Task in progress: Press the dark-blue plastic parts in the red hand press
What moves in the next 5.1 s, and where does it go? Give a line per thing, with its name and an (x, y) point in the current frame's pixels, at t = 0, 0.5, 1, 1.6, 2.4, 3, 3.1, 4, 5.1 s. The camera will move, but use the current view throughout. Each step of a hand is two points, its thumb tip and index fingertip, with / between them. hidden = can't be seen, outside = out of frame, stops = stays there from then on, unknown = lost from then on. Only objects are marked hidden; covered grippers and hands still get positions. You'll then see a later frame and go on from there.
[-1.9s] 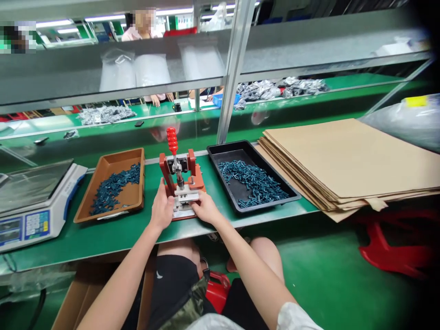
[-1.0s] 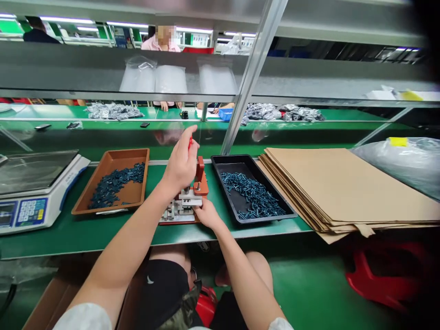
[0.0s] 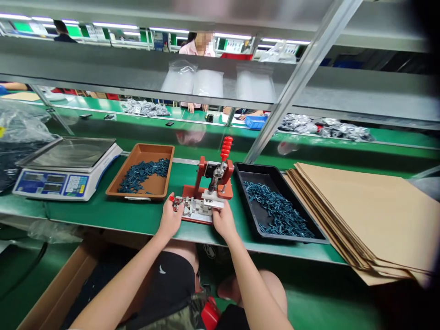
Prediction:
red ribbed press lever: (226, 148) (226, 148) (226, 148) (226, 148) (226, 148) (226, 148) (226, 148) (226, 148) (228, 172)
dark-blue plastic assembly: (212, 206) (142, 258) hidden hidden hidden hidden hidden hidden hidden
flat dark-blue plastic part: hidden hidden hidden (142, 179) (199, 201) hidden hidden hidden hidden
thin dark-blue plastic part: hidden hidden hidden (273, 197) (225, 212) (219, 207) hidden hidden hidden
left hand: (180, 204)/(175, 196) (142, 256)/(144, 257) (143, 189)/(137, 193) (148, 176)/(141, 178) (200, 203)/(201, 205) (205, 212)/(205, 204) (204, 213)/(204, 204) (192, 201)/(191, 193) (239, 174)/(245, 167)
right hand: (214, 207)/(209, 201) (197, 251)/(191, 239) unknown

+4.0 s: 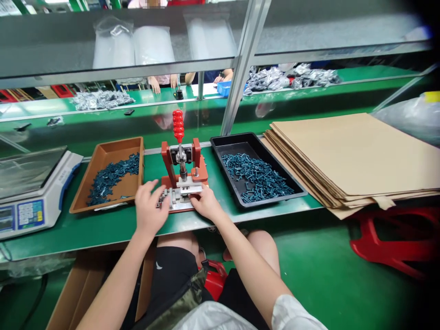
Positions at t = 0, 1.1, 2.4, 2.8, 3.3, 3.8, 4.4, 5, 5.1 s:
red ribbed press lever: (178, 125) (190, 154) (178, 126) stops
flat dark-blue plastic part: hidden hidden hidden hidden hidden (107, 173) (181, 191) hidden hidden
thin dark-blue plastic part: hidden hidden hidden hidden (239, 175) (207, 193) (201, 194) hidden hidden
left hand: (168, 194)/(166, 185) (197, 154)/(204, 144) (141, 252)/(150, 250) (106, 247)/(113, 253) (118, 183)/(117, 179) (116, 173)/(113, 171) (182, 192)/(183, 193) (186, 201)/(184, 194) (186, 200)/(185, 194)

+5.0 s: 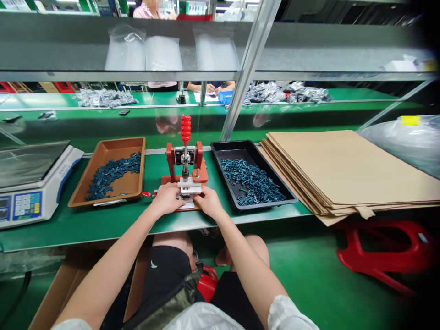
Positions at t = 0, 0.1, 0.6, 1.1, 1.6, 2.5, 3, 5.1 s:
red ribbed press lever: (186, 129) (186, 129) (186, 129) (186, 129) (186, 129) (193, 161) (186, 123) (185, 128)
small red-tipped toggle clamp: (146, 194) (146, 194) (146, 194) (146, 194) (167, 175) hidden hidden (145, 193)
left hand: (184, 201)/(183, 195) (185, 201)/(183, 195) (185, 201)/(183, 196) (177, 198)/(178, 191) (171, 178)/(169, 167) (206, 165)/(207, 159) (190, 113)/(196, 106) (115, 195)/(112, 191)
right hand: (193, 195)/(190, 193) (192, 195)/(188, 193) (189, 195)/(184, 191) (190, 194)/(184, 192) (191, 193)/(188, 188) (193, 194)/(186, 186) (194, 192)/(187, 189) (242, 181)/(243, 185)

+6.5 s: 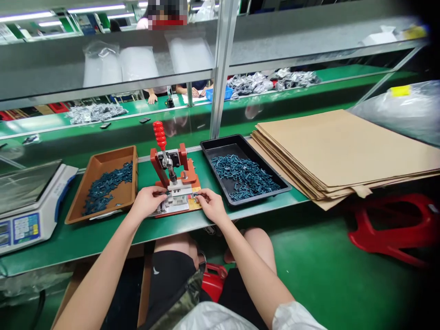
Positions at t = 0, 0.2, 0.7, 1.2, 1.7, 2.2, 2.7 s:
small red-tipped toggle clamp: (139, 202) (139, 202) (139, 202) (139, 202) (139, 202) (146, 189) (152, 176)
left hand: (166, 195)/(167, 191) (169, 193)/(173, 194) (176, 197)/(177, 199) (179, 205)/(179, 196) (179, 204)/(180, 196) (160, 198)/(159, 192) (154, 178)/(152, 167)
right hand: (199, 197)/(196, 195) (199, 196)/(197, 195) (199, 196)/(197, 195) (184, 198)/(180, 195) (182, 198)/(177, 195) (183, 197)/(176, 195) (186, 197)/(180, 192)

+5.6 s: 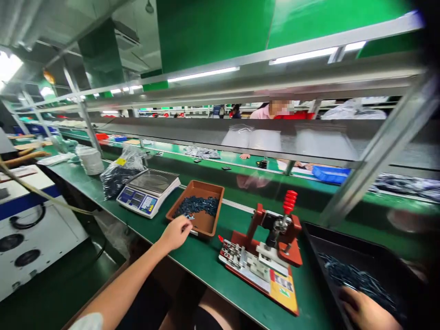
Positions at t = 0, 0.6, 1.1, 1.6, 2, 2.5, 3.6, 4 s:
flat dark-blue plastic part: hidden hidden hidden (188, 210) (244, 256) hidden hidden hidden
thin dark-blue plastic part: hidden hidden hidden (337, 284) (285, 281) (289, 280) hidden hidden
left hand: (190, 226)/(191, 229) (189, 218)/(187, 214) (189, 214)/(188, 213) (194, 210)/(196, 209) (247, 258)/(246, 258) (255, 258)/(253, 263) (254, 269)/(259, 266) (235, 232)/(235, 222)

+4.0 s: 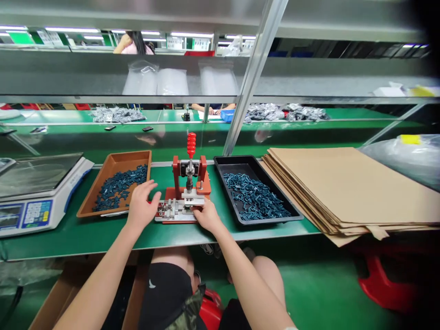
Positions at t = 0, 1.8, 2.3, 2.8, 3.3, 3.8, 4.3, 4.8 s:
thin dark-blue plastic part: hidden hidden hidden hidden hidden hidden (239, 191) (210, 209)

